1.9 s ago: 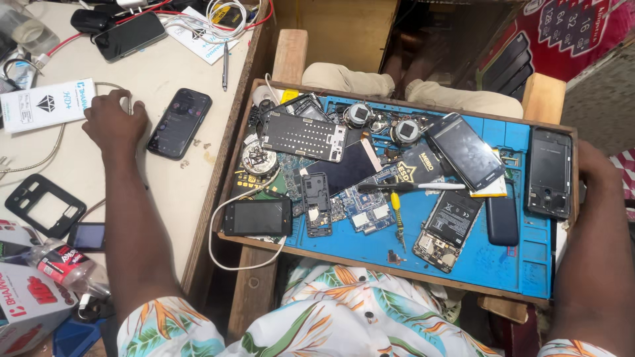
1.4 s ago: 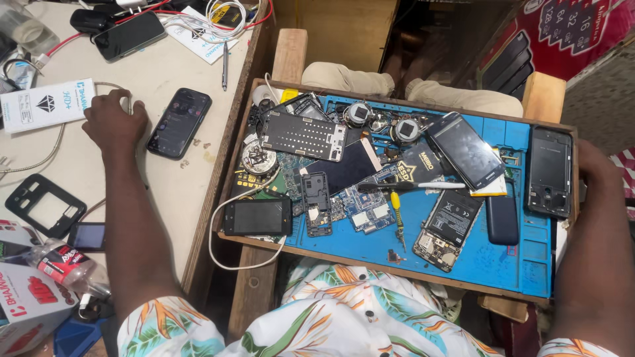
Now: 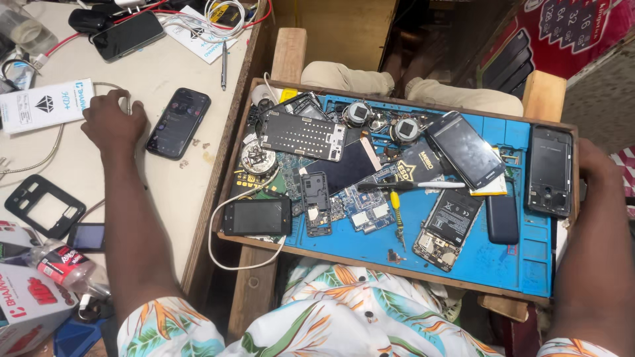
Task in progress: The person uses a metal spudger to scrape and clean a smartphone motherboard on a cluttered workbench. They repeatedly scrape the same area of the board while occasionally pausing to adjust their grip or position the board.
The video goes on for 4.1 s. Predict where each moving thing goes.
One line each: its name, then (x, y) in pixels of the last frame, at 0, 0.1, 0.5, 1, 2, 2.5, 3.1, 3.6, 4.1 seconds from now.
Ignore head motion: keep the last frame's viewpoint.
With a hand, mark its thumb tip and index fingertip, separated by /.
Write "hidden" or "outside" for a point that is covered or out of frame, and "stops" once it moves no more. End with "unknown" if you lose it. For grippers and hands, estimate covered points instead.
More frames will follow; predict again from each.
black and white brush-like cleaning tool: (411, 184) (411, 184) (411, 184) (411, 184) (393, 198) (404, 205) (413, 199) (411, 212) (403, 226)
blue smartphone motherboard: (367, 205) (367, 205) (367, 205) (367, 205) (356, 218) (360, 221) stops
left hand: (138, 106)/(124, 98) (139, 107)/(123, 98) (143, 85)/(126, 75) (331, 192)/(330, 168) (339, 219)/(338, 203) (340, 223)/(338, 212) stops
right hand: (550, 137)/(554, 132) (553, 135)/(557, 132) (590, 119)/(600, 119) (444, 183)/(443, 159) (414, 219)/(382, 204) (433, 222)/(403, 205) (434, 213)/(408, 197) (433, 231)/(403, 216) (426, 235)/(397, 224)

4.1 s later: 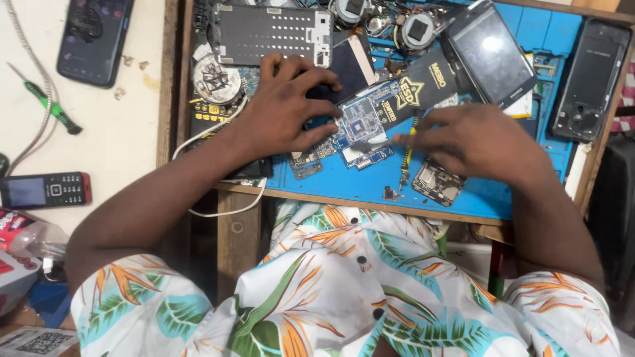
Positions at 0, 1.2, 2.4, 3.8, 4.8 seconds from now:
black and white brush-like cleaning tool: (412, 142) (417, 110) (423, 92) (409, 76) (408, 77)
blue smartphone motherboard: (361, 131) (358, 126) (360, 117) (350, 109) (350, 109)
left hand: (333, 133)/(331, 117) (331, 129)/(330, 110) (331, 118)/(332, 98) outside outside
right hand: (437, 148)/(402, 134) (431, 144)/(391, 125) (442, 121)/(414, 94) (434, 103)/(405, 78) (433, 105)/(405, 79)

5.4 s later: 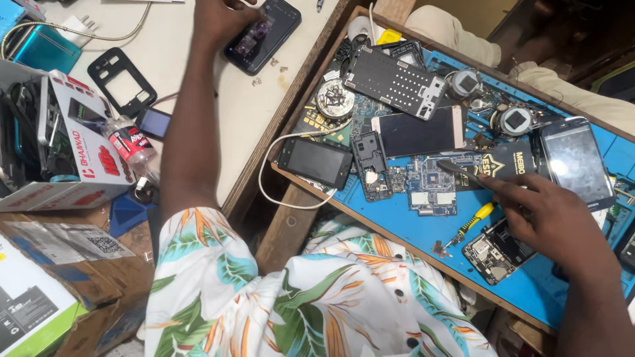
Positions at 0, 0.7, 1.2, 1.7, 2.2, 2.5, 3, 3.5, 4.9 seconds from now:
black and white brush-like cleaning tool: (484, 180) (484, 184) (482, 183) (482, 184) (482, 184) (482, 186) (482, 199) (470, 207) (452, 211)
blue smartphone motherboard: (432, 183) (432, 183) (432, 183) (432, 183) (432, 183) (432, 183) (433, 187) (429, 190) (421, 203)
left hand: (254, 17)/(247, 4) (249, 13)/outside (255, 8)/outside (250, 19)/(248, 4) (251, 21)/(250, 3) (258, 17)/(251, 3) (404, 206)/(423, 187) (401, 207)/(412, 184) (396, 222)/(417, 182)
right hand: (504, 209)/(486, 182) (506, 212)/(484, 182) (501, 210)/(480, 182) (502, 211)/(483, 183) (500, 211)/(481, 183) (503, 214)/(482, 184) (503, 226)/(481, 201) (496, 231)/(476, 208) (470, 236)/(447, 205)

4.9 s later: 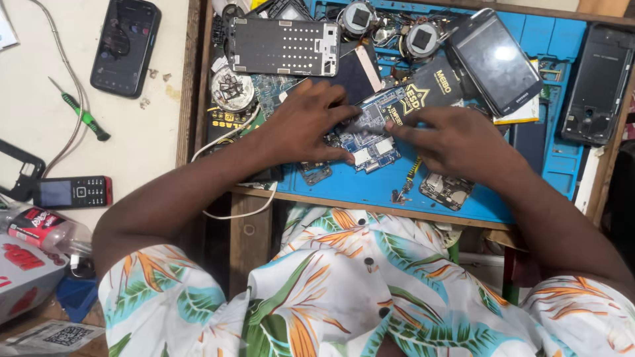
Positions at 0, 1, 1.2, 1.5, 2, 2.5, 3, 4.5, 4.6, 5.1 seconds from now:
black and white brush-like cleaning tool: (399, 131) (411, 149) (410, 133) (398, 148) (423, 134) (426, 126) (419, 133) (409, 141) (415, 144) (411, 150)
right hand: (425, 149)/(391, 128) (435, 157)/(402, 138) (431, 155)/(399, 136) (430, 163)/(394, 141) (448, 153)/(417, 136) (445, 148)/(413, 130) (432, 158)/(403, 136) (437, 163)/(402, 137) (435, 159)/(402, 138) (443, 161)/(403, 143)

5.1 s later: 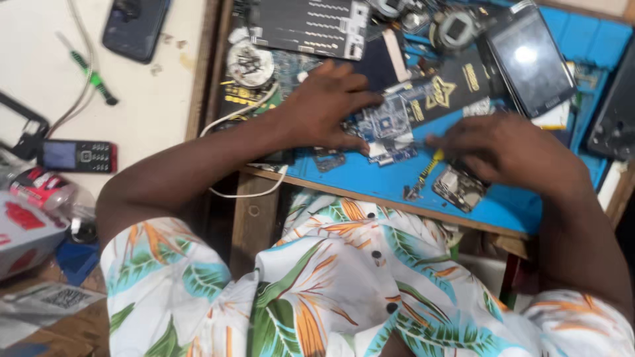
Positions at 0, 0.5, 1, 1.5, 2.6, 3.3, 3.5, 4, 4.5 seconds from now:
black and white brush-like cleaning tool: (437, 143) (444, 121) (449, 114) (464, 110) (442, 132) (440, 153) (433, 161) (453, 147) (465, 127)
right hand: (469, 157)/(430, 135) (470, 149)/(443, 127) (476, 143)/(442, 116) (484, 137)/(454, 108) (470, 149)/(443, 129) (465, 169)/(435, 155) (467, 176)/(433, 162) (471, 158)/(454, 141) (446, 148)/(440, 131)

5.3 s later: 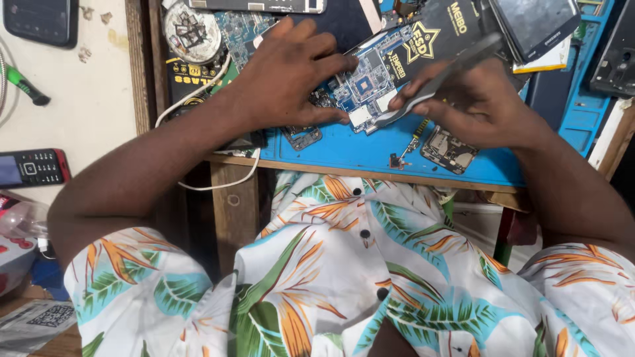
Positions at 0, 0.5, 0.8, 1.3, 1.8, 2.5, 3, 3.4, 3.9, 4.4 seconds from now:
black and white brush-like cleaning tool: (437, 82) (442, 88) (439, 91) (434, 91) (412, 125) (411, 92) (412, 92) (418, 90) (418, 100) (420, 96)
left hand: (341, 121)/(352, 61) (341, 121)/(352, 61) (340, 121)/(352, 60) (341, 121)/(352, 60) (342, 120)/(352, 59) (341, 122)/(351, 59) (339, 123)/(347, 61) (334, 126)/(340, 66) stops
right hand: (419, 106)/(412, 90) (423, 110)/(413, 93) (420, 113)/(411, 95) (420, 116)/(410, 98) (404, 132)/(388, 122) (401, 111)/(393, 97) (393, 122)/(389, 108) (391, 125)/(385, 113) (393, 130)/(383, 122) (394, 126)/(385, 113)

